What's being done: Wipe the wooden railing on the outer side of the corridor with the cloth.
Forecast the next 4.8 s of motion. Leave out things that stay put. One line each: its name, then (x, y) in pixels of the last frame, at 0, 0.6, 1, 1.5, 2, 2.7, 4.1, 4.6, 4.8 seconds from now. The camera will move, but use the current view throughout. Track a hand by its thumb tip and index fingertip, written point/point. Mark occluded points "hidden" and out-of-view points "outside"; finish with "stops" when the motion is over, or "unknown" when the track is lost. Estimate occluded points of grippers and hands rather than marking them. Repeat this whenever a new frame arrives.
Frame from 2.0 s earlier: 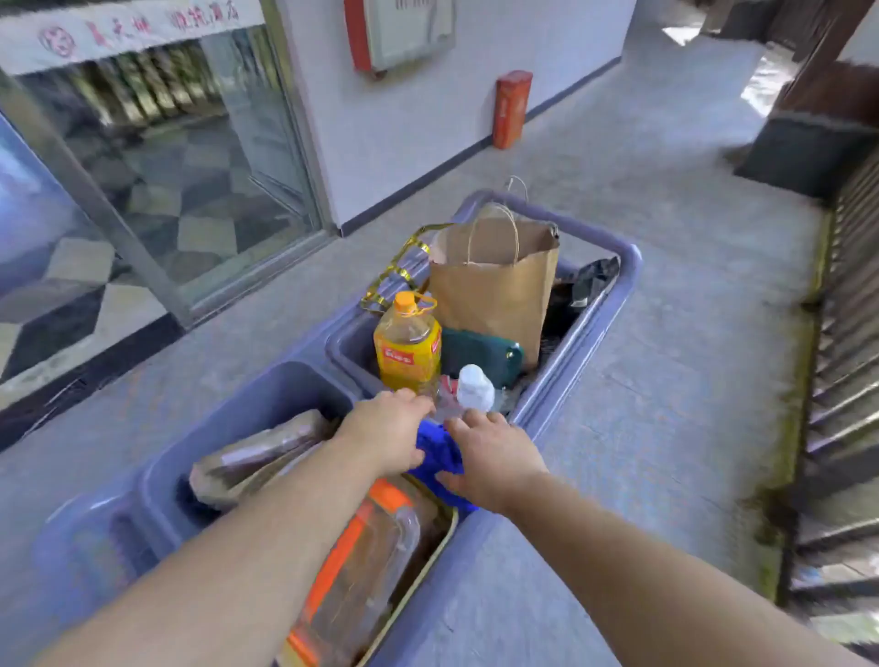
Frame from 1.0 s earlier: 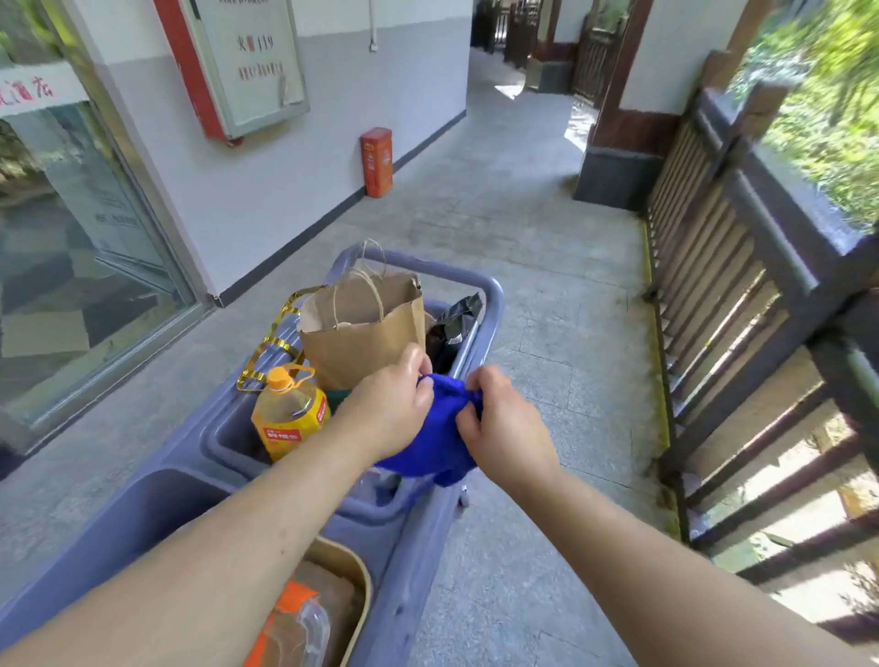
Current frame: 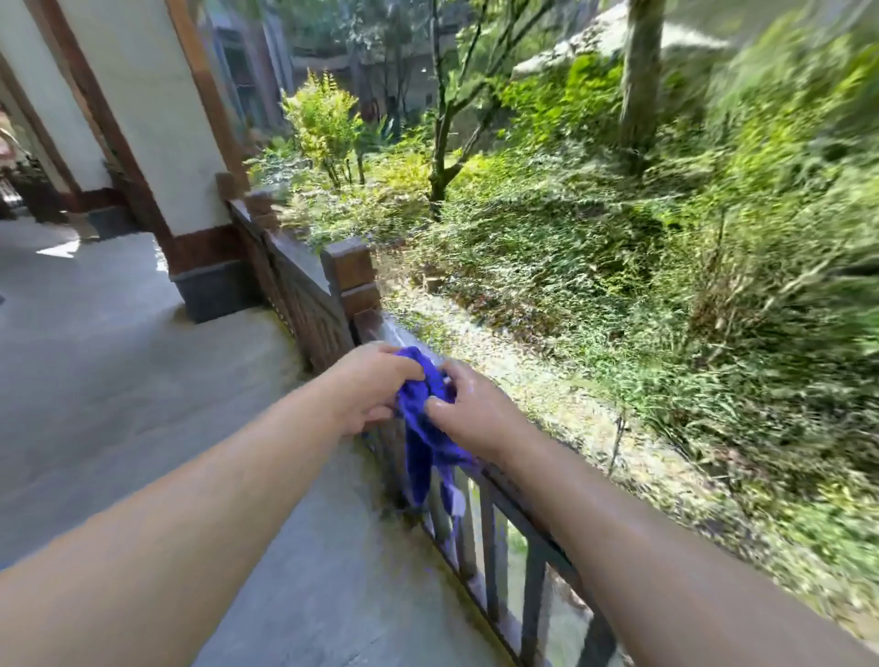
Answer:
blue cloth: (422, 419) (587, 413) (788, 553) outside (827, 652) (635, 546) (547, 449) (443, 367) (429, 355)
left hand: (418, 380)/(431, 374) (579, 405)/(586, 371) (727, 533)/(717, 521) outside outside (614, 534)/(594, 534) (547, 476)/(556, 481) (436, 384)/(440, 390) (415, 384)/(420, 382)
right hand: (425, 400)/(426, 390) (606, 389)/(602, 381) outside outside outside (627, 584)/(706, 553) (528, 503)/(591, 462) (447, 427)/(500, 397) (434, 408)/(481, 380)

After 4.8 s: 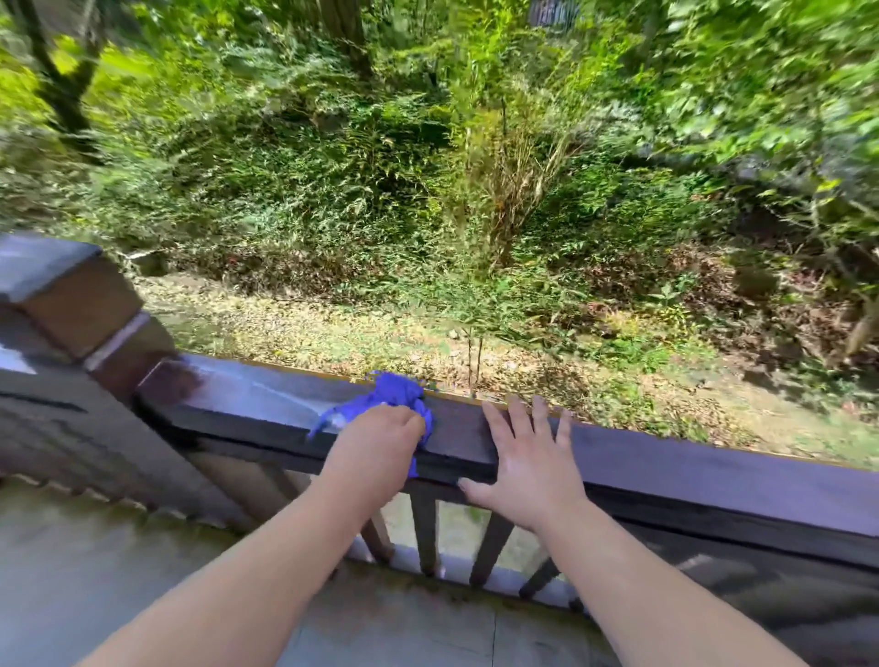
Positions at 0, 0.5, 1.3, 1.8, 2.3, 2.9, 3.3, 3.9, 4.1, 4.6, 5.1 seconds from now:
blue cloth: (390, 400) (396, 400) (205, 359) (161, 346) (163, 380) outside outside (24, 313) (7, 314) outside outside
left hand: (395, 456)/(407, 451) (407, 450)/(423, 438) (198, 396)/(213, 394) (156, 384)/(168, 382) (157, 400)/(173, 397) outside outside (15, 344)/(42, 335) outside/(14, 345) outside outside
right hand: (459, 476)/(489, 396) (417, 457)/(444, 387) (252, 437)/(303, 367) (229, 432)/(282, 363) (197, 412)/(201, 387) outside/(3, 386) outside outside/(28, 307) (8, 366)/(36, 304) outside outside

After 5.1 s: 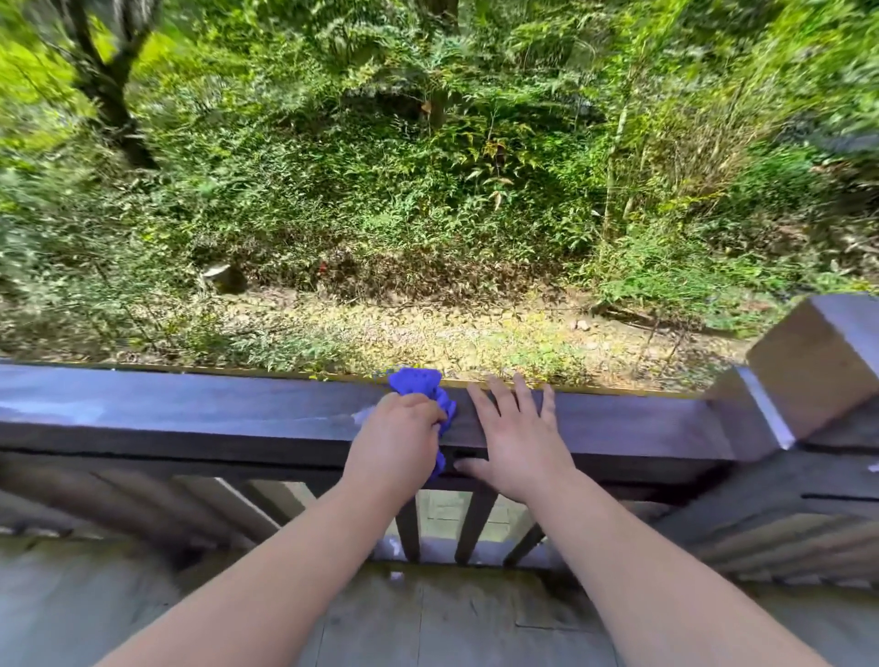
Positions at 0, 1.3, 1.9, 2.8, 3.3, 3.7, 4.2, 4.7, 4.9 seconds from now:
blue cloth: (422, 391) (164, 385) (150, 367) (42, 371) outside outside outside outside outside
left hand: (430, 424)/(441, 421) (159, 405)/(176, 403) (157, 394)/(176, 392) (22, 410)/(46, 401) outside outside outside outside outside
right hand: (452, 457)/(475, 377) (227, 457)/(266, 374) (219, 449)/(254, 371) (15, 428)/(84, 352) outside outside outside outside/(27, 352) (1, 432)/(67, 355)

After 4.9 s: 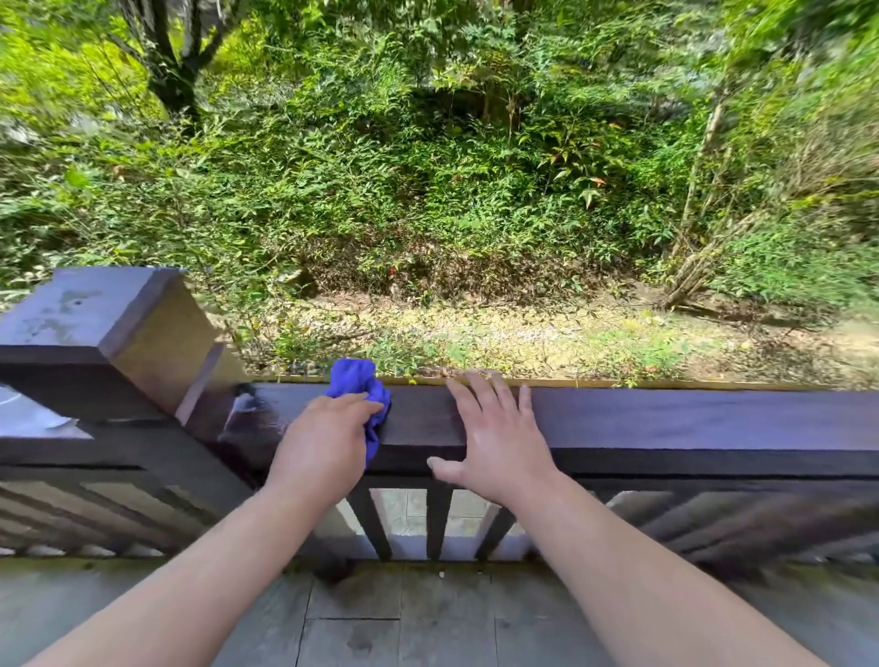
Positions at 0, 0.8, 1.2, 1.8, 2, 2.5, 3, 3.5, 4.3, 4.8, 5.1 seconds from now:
blue cloth: (360, 389) (320, 388) (244, 382) (268, 391) (318, 380) (473, 390) (607, 388) (436, 388) (232, 407) (237, 392) (239, 415)
left hand: (352, 427)/(374, 413) (327, 436)/(339, 410) (257, 414)/(262, 408) (270, 427)/(285, 432) (319, 421)/(341, 414) (492, 424)/(496, 413) (621, 447)/(628, 425) (444, 439)/(453, 407) (251, 446)/(254, 429) (269, 420)/(266, 396) (269, 461)/(265, 435)
right hand: (430, 457)/(454, 374) (389, 470)/(404, 383) (333, 481)/(350, 395) (370, 461)/(390, 378) (397, 455)/(420, 374) (526, 458)/(545, 374) (640, 469)/(638, 382) (459, 460)/(464, 371) (297, 473)/(310, 389) (296, 464)/(309, 379) (293, 474)/(308, 387)

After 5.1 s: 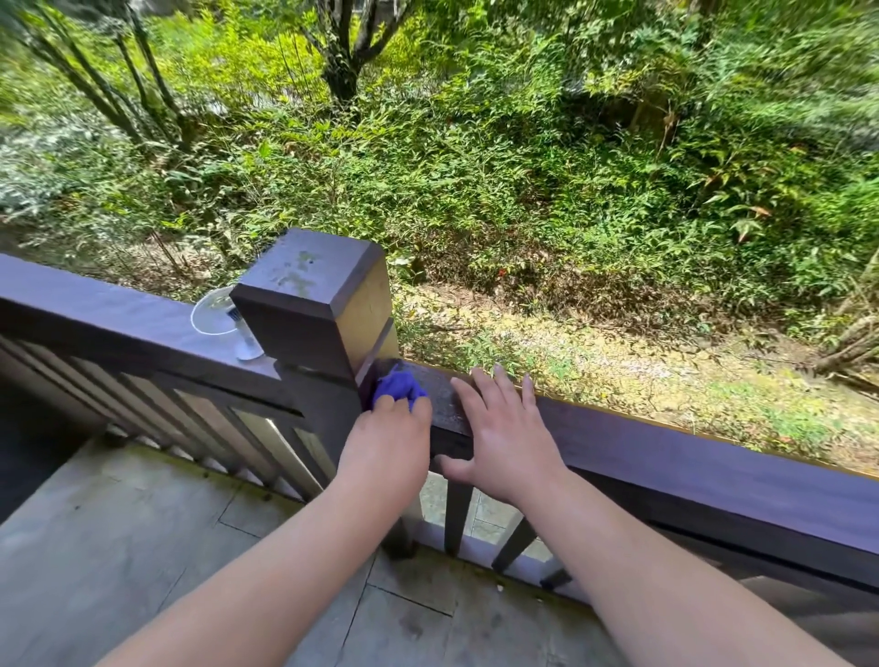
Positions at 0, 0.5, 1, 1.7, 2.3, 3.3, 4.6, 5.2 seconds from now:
blue cloth: (398, 388) (445, 385) (590, 419) outside outside outside outside outside
left hand: (417, 437)/(416, 412) (468, 420)/(476, 415) (625, 461)/(627, 453) outside outside outside outside outside
right hand: (436, 456)/(458, 376) (504, 458)/(526, 376) (672, 514)/(689, 422) outside outside outside outside outside

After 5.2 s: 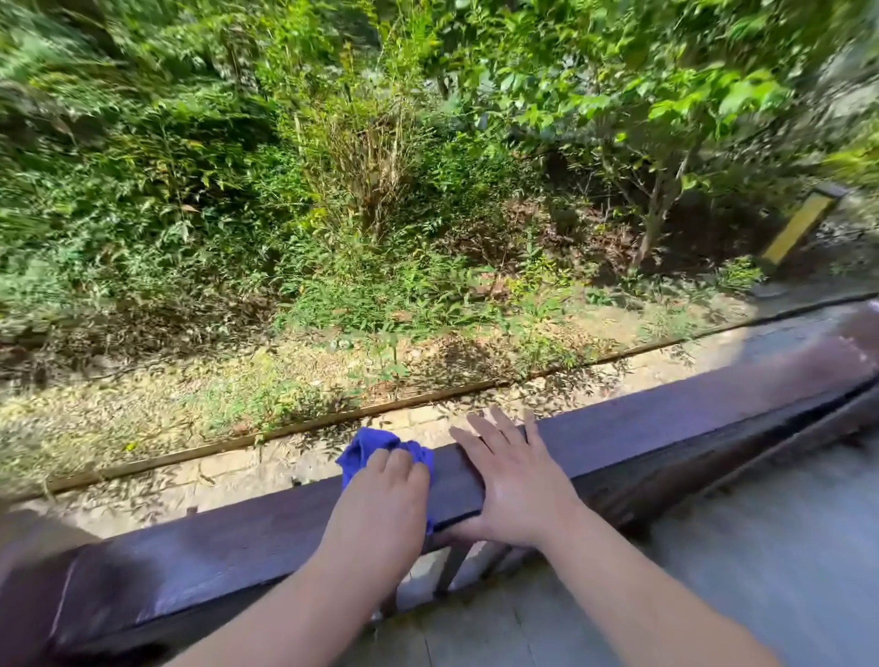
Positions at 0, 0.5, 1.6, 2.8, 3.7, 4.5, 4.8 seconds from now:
blue cloth: (385, 452) (535, 415) (555, 414) (794, 349) (643, 387) (552, 427) (638, 400)
left hand: (409, 499)/(413, 487) (553, 484)/(570, 465) (581, 446)/(583, 435) (823, 385)/(827, 377) (668, 423)/(663, 398) (577, 456)/(568, 430) (666, 422)/(653, 407)
right hand: (441, 535)/(454, 427) (621, 473)/(600, 392) (617, 473)/(597, 393) (816, 398)/(790, 335) (716, 444)/(665, 370) (669, 457)/(621, 385) (726, 437)/(681, 369)

